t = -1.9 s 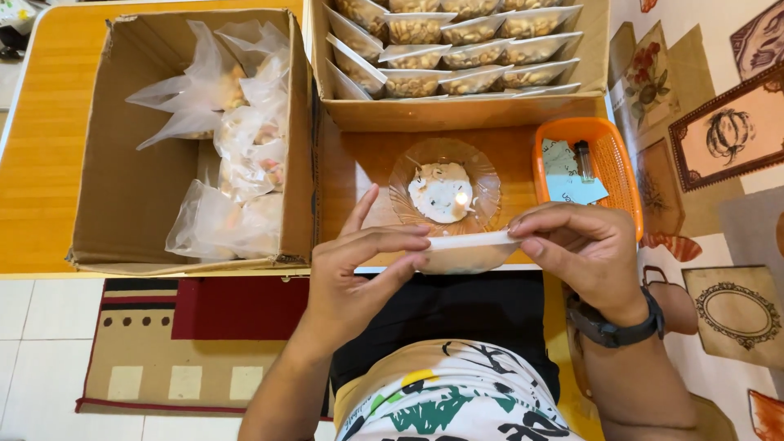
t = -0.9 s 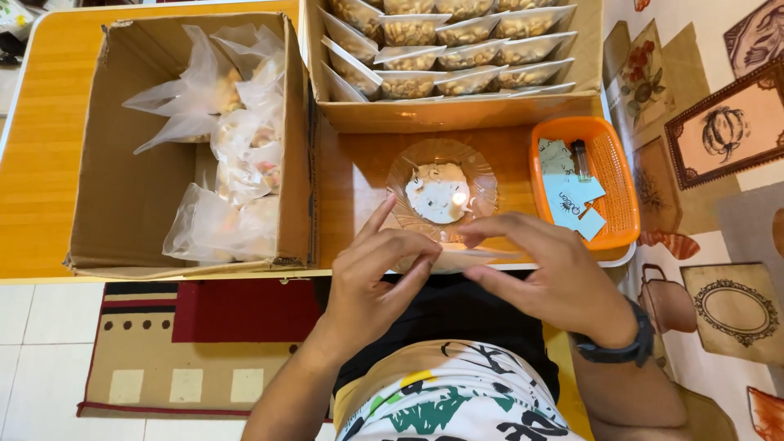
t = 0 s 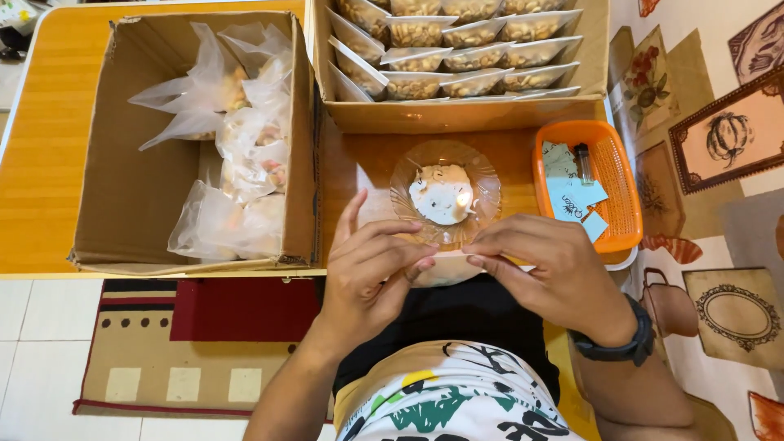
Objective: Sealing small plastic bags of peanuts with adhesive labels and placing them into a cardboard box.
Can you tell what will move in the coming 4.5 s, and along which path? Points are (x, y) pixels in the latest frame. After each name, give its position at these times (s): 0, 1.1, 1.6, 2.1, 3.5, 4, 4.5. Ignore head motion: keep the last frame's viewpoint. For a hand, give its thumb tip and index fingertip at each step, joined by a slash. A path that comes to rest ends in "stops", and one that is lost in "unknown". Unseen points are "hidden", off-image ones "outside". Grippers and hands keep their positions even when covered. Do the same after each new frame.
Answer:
small plastic bag of peanuts with blue label: (448, 267) (466, 253) (463, 247) (470, 247) (472, 254) (455, 255) (454, 243)
left hand: (434, 256)/(440, 252) (436, 239)/(437, 235) (438, 241)/(442, 235) (425, 237)/(438, 236) (445, 247)/(449, 247) (455, 251)/(458, 243) (431, 237)/(435, 231)
right hand: (475, 251)/(466, 256) (517, 226)/(519, 214) (505, 225)/(499, 223) (518, 230)/(521, 223) (475, 260)/(474, 232) (463, 245)/(456, 250) (491, 235)/(491, 230)

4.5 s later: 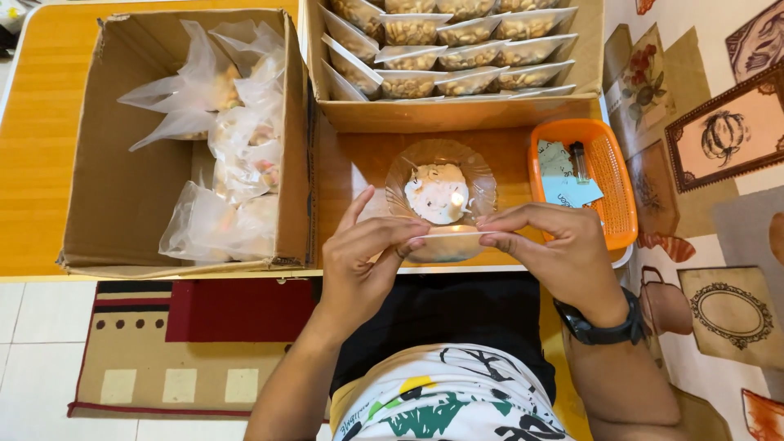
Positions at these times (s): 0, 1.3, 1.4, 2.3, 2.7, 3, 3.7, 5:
small plastic bag of peanuts with blue label: (448, 245) (457, 236) (457, 237) (441, 249) (450, 248) (455, 253) (470, 269) (484, 224)
left hand: (425, 239)/(429, 233) (422, 240)/(431, 232) (425, 232)/(429, 224) (447, 251)/(445, 232) (440, 242)/(438, 239) (450, 242)/(451, 241) (457, 253)/(460, 245) (448, 222)/(445, 230)
right hand: (486, 236)/(486, 231) (501, 221)/(498, 224) (503, 222)/(498, 222) (452, 233)/(444, 235) (469, 236)/(463, 233) (468, 239)/(464, 235) (500, 240)/(491, 239) (497, 182)/(494, 183)

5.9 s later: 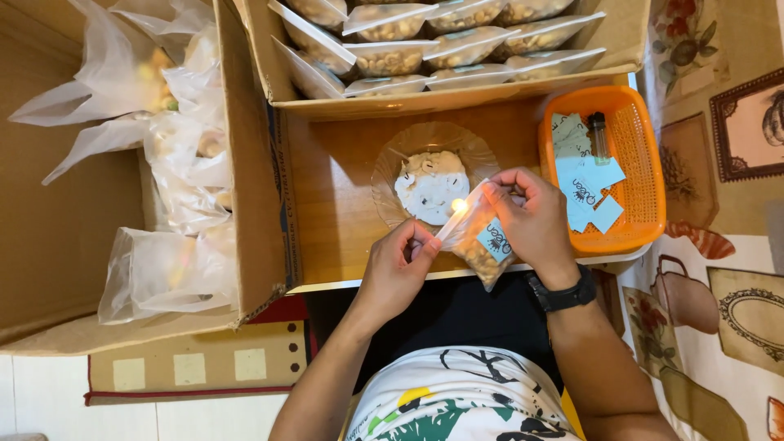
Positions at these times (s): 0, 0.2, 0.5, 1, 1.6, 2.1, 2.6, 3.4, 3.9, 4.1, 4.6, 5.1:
small plastic bag of peanuts with blue label: (484, 239) (480, 241) (477, 246) (474, 252) (470, 261) (468, 271) (466, 302) (453, 327) (459, 341) (459, 340) (441, 305) (424, 275)
left hand: (436, 243)/(433, 251) (433, 246)/(430, 255) (430, 251)/(428, 260) (425, 263)/(424, 270) (423, 273)/(420, 282) (423, 287)/(419, 291) (456, 291)/(462, 284) (446, 322)/(445, 331) (444, 330)/(449, 343) (453, 331)/(458, 332) (417, 276)/(419, 263) (397, 232)/(401, 231)
right hand: (489, 185)/(488, 187) (485, 188)/(483, 190) (482, 192)/(481, 194) (473, 203)/(473, 203) (466, 212)/(468, 215) (462, 223)/(464, 225) (478, 262)/(480, 263) (454, 326)/(457, 321) (471, 324)/(456, 326) (467, 320)/(460, 313) (477, 270)/(472, 266) (467, 244)/(464, 247)

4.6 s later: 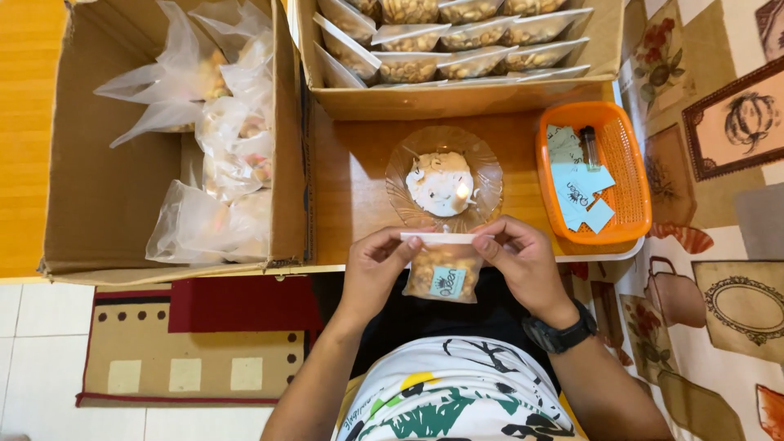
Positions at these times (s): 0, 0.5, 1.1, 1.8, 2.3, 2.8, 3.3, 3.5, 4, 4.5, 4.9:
small plastic bag of peanuts with blue label: (443, 268) (429, 247) (424, 219) (432, 216) (441, 222) (446, 225) (453, 230) (456, 231) (464, 233) (464, 246) (469, 250)
left hand: (423, 240)/(425, 229) (407, 207)/(409, 207) (410, 169)/(411, 171) (419, 166)/(421, 169) (427, 171)/(430, 173) (434, 174)/(435, 176) (438, 179)/(442, 183) (439, 179)/(444, 183) (450, 183)/(452, 188) (446, 203)/(447, 207) (448, 223)/(447, 222)
right hand: (476, 237)/(472, 237) (468, 220)/(465, 225) (467, 205)/(465, 215) (476, 205)/(474, 212) (485, 210)/(481, 217) (489, 216)/(487, 223) (497, 218)/(492, 225) (500, 221)/(495, 228) (508, 225)/(502, 231) (507, 242)/(504, 245) (476, 249)/(477, 230)

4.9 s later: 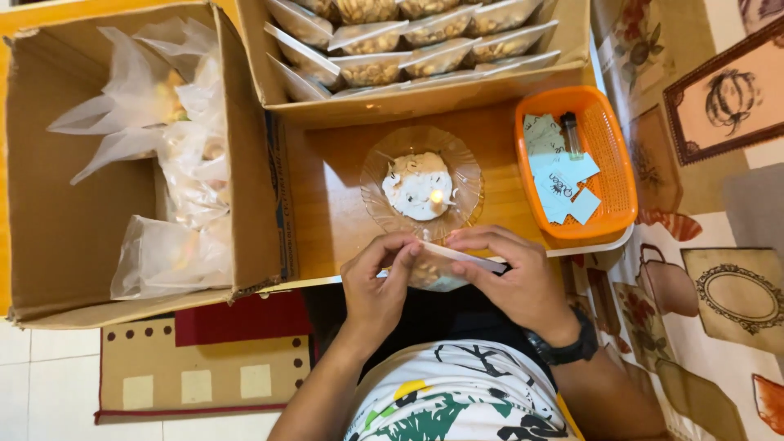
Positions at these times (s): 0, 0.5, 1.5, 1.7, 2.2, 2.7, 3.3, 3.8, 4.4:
small plastic bag of peanuts with blue label: (441, 268) (418, 301) (406, 300) (405, 300) (410, 296) (412, 281) (412, 242) (419, 236) (432, 245)
left hand: (417, 242)/(417, 240) (420, 293)/(420, 286) (383, 288)/(392, 279) (367, 272)/(388, 270) (370, 263)/(390, 260) (380, 255)/(396, 223) (399, 229)/(392, 193) (409, 222)/(403, 187) (422, 232)/(416, 198)
right hand: (448, 267)/(448, 247) (418, 291)/(413, 289) (441, 285)/(453, 281) (445, 278)/(459, 278) (471, 260)/(455, 270) (444, 252)/(441, 248) (444, 214)/(447, 215) (453, 209)/(456, 211) (462, 223)/(464, 225)

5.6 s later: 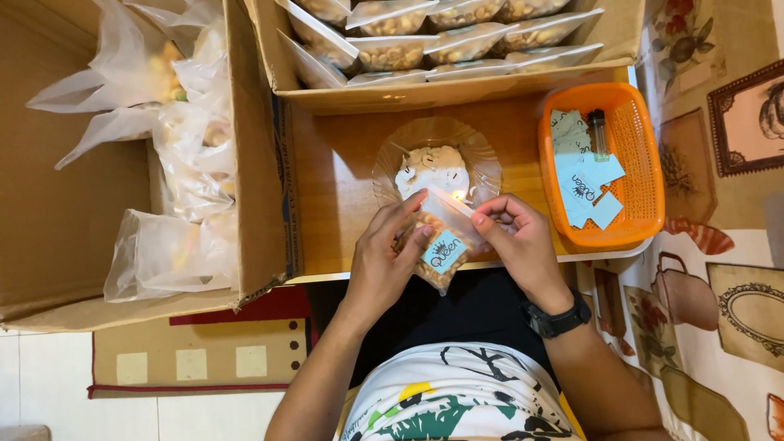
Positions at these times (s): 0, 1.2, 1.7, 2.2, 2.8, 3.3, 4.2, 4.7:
small plastic bag of peanuts with blue label: (442, 241) (467, 274) (449, 322) (430, 320) (436, 323) (440, 325) (439, 320) (440, 311)
left hand: (432, 228)/(426, 189) (461, 274)/(451, 231) (449, 320)/(449, 307) (459, 340)/(423, 267) (423, 321)/(395, 269) (418, 316)/(425, 285) (426, 318)/(437, 287) (438, 306)/(444, 301)
right hand: (475, 214)/(476, 217) (485, 247)/(488, 240) (454, 310)/(456, 303) (452, 317)/(454, 310) (451, 322)/(459, 315) (459, 315)/(471, 307) (454, 322)/(454, 291) (443, 301)/(439, 299)

